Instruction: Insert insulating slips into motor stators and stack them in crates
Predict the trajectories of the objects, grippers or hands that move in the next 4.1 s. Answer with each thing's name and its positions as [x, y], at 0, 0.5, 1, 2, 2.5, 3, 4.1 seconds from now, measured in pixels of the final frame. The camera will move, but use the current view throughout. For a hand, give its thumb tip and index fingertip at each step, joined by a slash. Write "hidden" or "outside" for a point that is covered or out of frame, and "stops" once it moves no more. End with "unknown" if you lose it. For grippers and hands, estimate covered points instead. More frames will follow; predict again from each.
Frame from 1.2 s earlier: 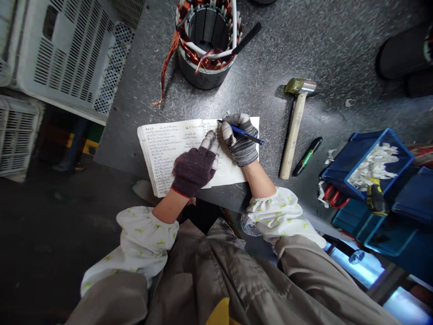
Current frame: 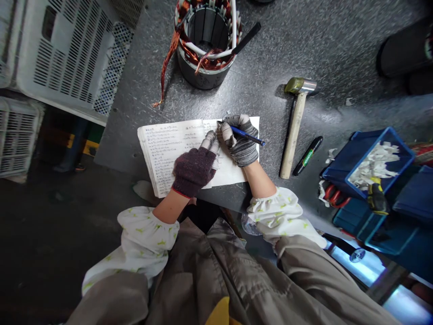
blue pen: [242, 133] [242, 133] [243, 133] [253, 183] [248, 171] [244, 176] [251, 165]
left hand: [210, 163]/[215, 141] [210, 163]/[216, 141] [210, 163]/[216, 141] [202, 168]/[210, 147] [201, 169]/[207, 145] [196, 165]/[203, 148] [201, 170]/[206, 148]
right hand: [219, 123]/[222, 122] [218, 122]/[223, 123] [219, 123]/[223, 124] [235, 175]/[236, 170] [230, 163]/[229, 160] [224, 169]/[225, 166] [232, 158]/[234, 156]

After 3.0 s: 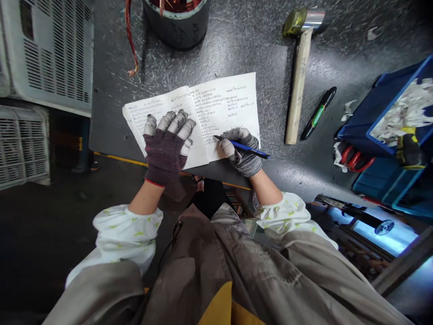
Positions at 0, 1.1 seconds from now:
blue pen: [242, 146] [248, 133]
right hand: [218, 141]/[221, 140] [225, 128]/[229, 128]

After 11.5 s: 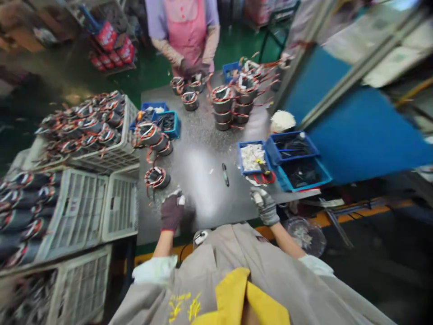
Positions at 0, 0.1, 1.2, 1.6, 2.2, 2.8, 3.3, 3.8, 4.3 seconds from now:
copper-wound motor stator: [222, 97] [222, 97] [219, 94] [216, 107] [201, 170] [179, 181] [178, 179] [191, 175] [207, 167]
copper-wound motor stator: [223, 114] [223, 114] [220, 112] [217, 127] hidden hidden hidden hidden [211, 179]
copper-wound motor stator: [223, 125] [223, 125] [221, 122] [218, 137] hidden hidden hidden hidden [216, 183]
left hand: [180, 198]/[180, 192] [174, 194]/[171, 187] [230, 133]/[229, 135] [219, 149]/[218, 150] [214, 210]/[211, 211] [179, 189]/[180, 182] [176, 177]/[176, 170] [205, 167]/[212, 160] [199, 165]/[200, 156]
right hand: [257, 193]/[249, 189] [241, 192]/[237, 190] [232, 186]/[228, 180] [232, 184]/[228, 178] [232, 183]/[226, 182] [207, 186]/[206, 180] [203, 189]/[205, 181] [222, 158]/[221, 158] [232, 169]/[229, 172]

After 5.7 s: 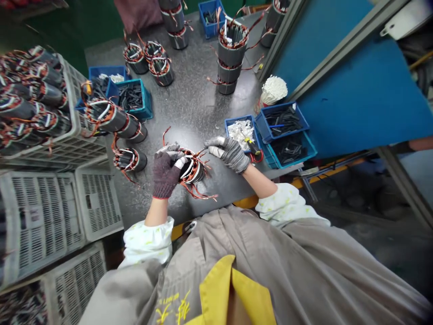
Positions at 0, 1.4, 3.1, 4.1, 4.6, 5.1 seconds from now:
left hand: [181, 159]/[180, 157] [180, 155]/[178, 151] [180, 154]/[177, 150] [178, 157]/[178, 152] [180, 158]/[180, 154] [177, 158]/[171, 151]
right hand: [206, 149]/[204, 148] [280, 144]/[278, 144] [277, 148]/[277, 147] [206, 162]/[203, 162] unknown

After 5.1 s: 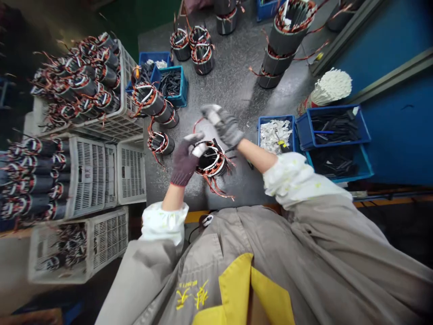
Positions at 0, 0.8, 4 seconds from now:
copper-wound motor stator: [210, 158] [179, 145] [181, 149]
copper-wound motor stator: [218, 163] [209, 163] [214, 164]
left hand: [203, 147]/[199, 139] [189, 148]/[184, 145] [226, 176]/[220, 170]
right hand: [203, 113]/[199, 113] [221, 166]/[217, 164] unknown

